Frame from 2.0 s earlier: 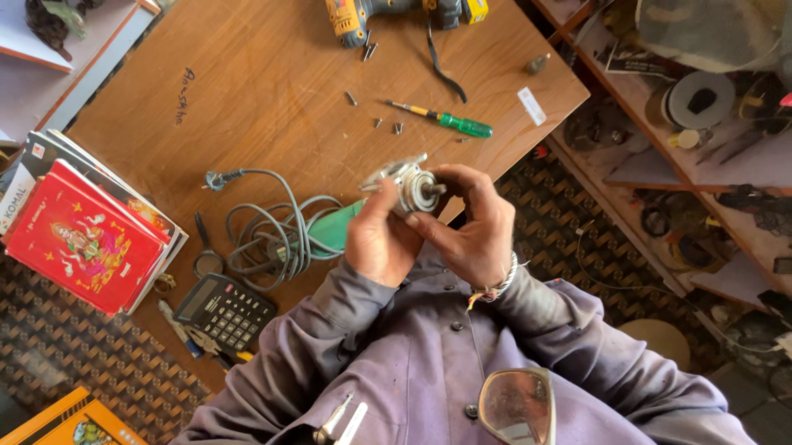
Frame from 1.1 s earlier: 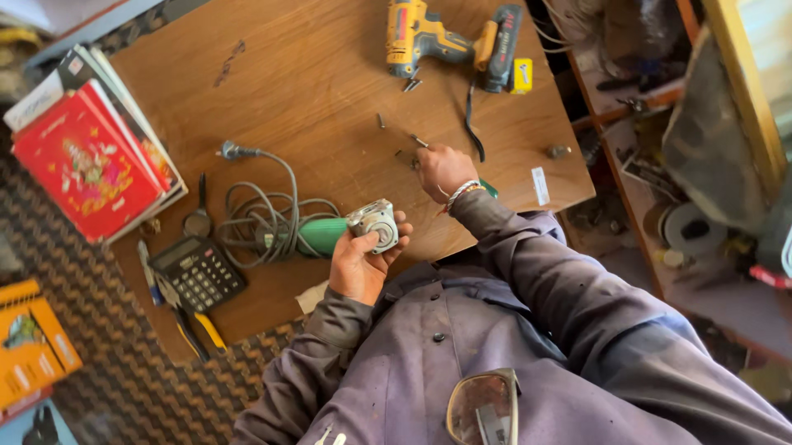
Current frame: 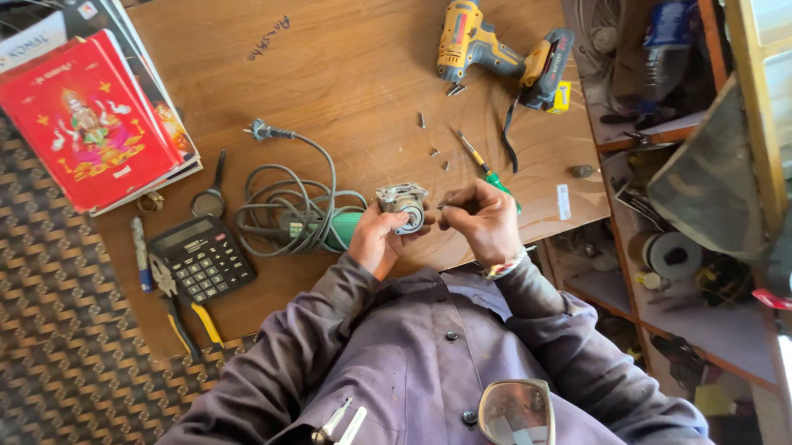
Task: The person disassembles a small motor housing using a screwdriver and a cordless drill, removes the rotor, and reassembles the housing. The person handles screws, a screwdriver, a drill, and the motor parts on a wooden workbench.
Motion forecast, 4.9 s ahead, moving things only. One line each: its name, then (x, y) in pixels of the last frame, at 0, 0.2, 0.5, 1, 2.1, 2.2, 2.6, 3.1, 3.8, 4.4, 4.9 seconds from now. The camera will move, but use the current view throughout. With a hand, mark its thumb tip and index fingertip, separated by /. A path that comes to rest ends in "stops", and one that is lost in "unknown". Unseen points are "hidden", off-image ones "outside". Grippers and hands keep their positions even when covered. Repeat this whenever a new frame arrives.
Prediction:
small screw: (441, 205) (418, 208) (410, 209) hidden hidden hidden hidden hidden hidden hidden hidden
small screw: (447, 166) (447, 166) (447, 166) (447, 166) (416, 189) (405, 197) hidden hidden hidden hidden hidden
small screw: (434, 152) (434, 152) (434, 152) (434, 152) hidden hidden hidden hidden hidden (411, 219) (409, 219)
left hand: (402, 216)/(417, 195) (397, 215)/(411, 197) (394, 216)/(404, 196) (397, 220)/(406, 197) (402, 218)/(389, 182) (404, 221)/(390, 182) (407, 223)/(390, 183) (413, 226)/(393, 185) (390, 216)/(386, 186) (381, 208)/(384, 186) (382, 210)/(381, 184)
right hand: (448, 209)/(452, 204) (422, 211)/(424, 205) (415, 209)/(416, 204) (413, 207)/(417, 203) (422, 190)/(423, 182) (414, 202)/(413, 194) (404, 210)/(403, 201) (403, 211)/(407, 201) (455, 180)/(453, 170) (431, 220)/(424, 214) (416, 221)/(413, 216)

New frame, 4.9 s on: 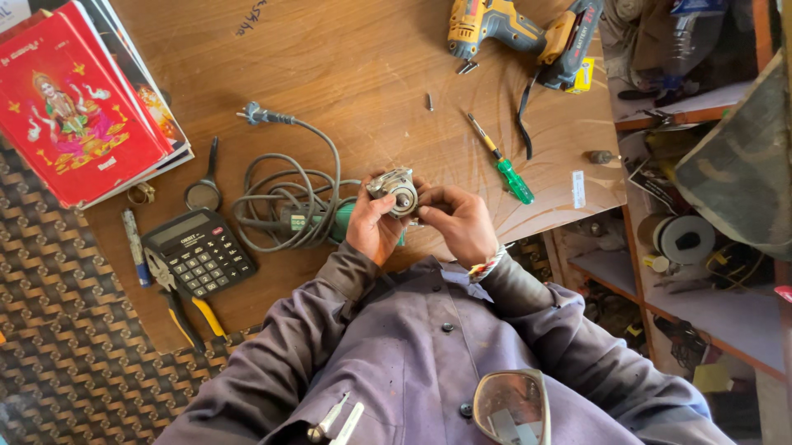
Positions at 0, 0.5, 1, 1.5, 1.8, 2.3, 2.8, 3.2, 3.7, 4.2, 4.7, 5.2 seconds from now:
yellow cordless drill: (512, 28) (512, 28) (512, 28) (512, 28) (512, 28) (512, 28) (512, 28) (512, 28) (500, 23) (570, 1) (533, 228) (509, 276)
left hand: (388, 197)/(387, 170) (392, 200)/(388, 168) (407, 228)/(397, 168) (389, 196)/(387, 171) (387, 191)/(387, 173) (391, 194)/(385, 176) (392, 193)/(384, 174) (390, 198)/(383, 172) (391, 203)/(386, 176) (390, 202)/(382, 176) (392, 205)/(381, 174) (396, 209)/(382, 175)
right hand: (423, 210)/(419, 204) (495, 191)/(492, 181) (511, 194)/(507, 185) (442, 216)/(441, 202) (410, 219)/(410, 209) (406, 223)/(402, 215) (421, 217)/(423, 207) (500, 157)/(509, 142) (501, 55)/outside (535, 59)/(564, 11) (515, 259)/(519, 240) (495, 301)/(500, 283)

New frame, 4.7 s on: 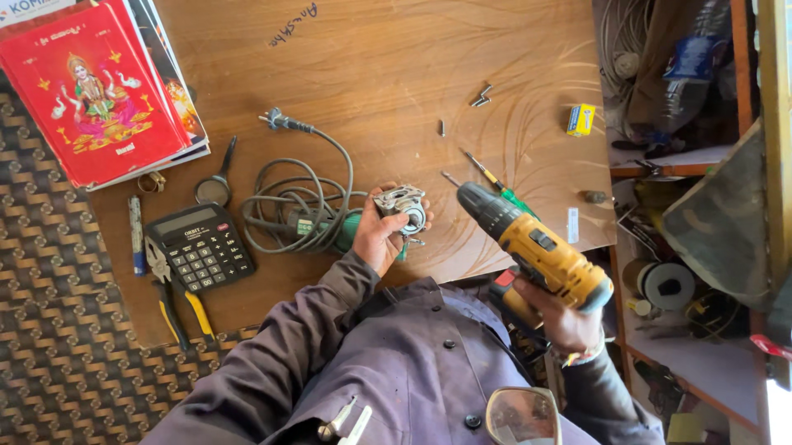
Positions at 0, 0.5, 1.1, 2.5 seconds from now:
yellow cordless drill: (538, 253) (515, 298) (503, 306) (492, 319)
left hand: (403, 218)/(395, 187) (407, 223)/(396, 189) (409, 225)/(396, 187) (409, 234)/(397, 189)
right hand: (518, 283)/(523, 265) (499, 321)/(504, 303) (491, 332)/(497, 309) (486, 339)/(495, 311)

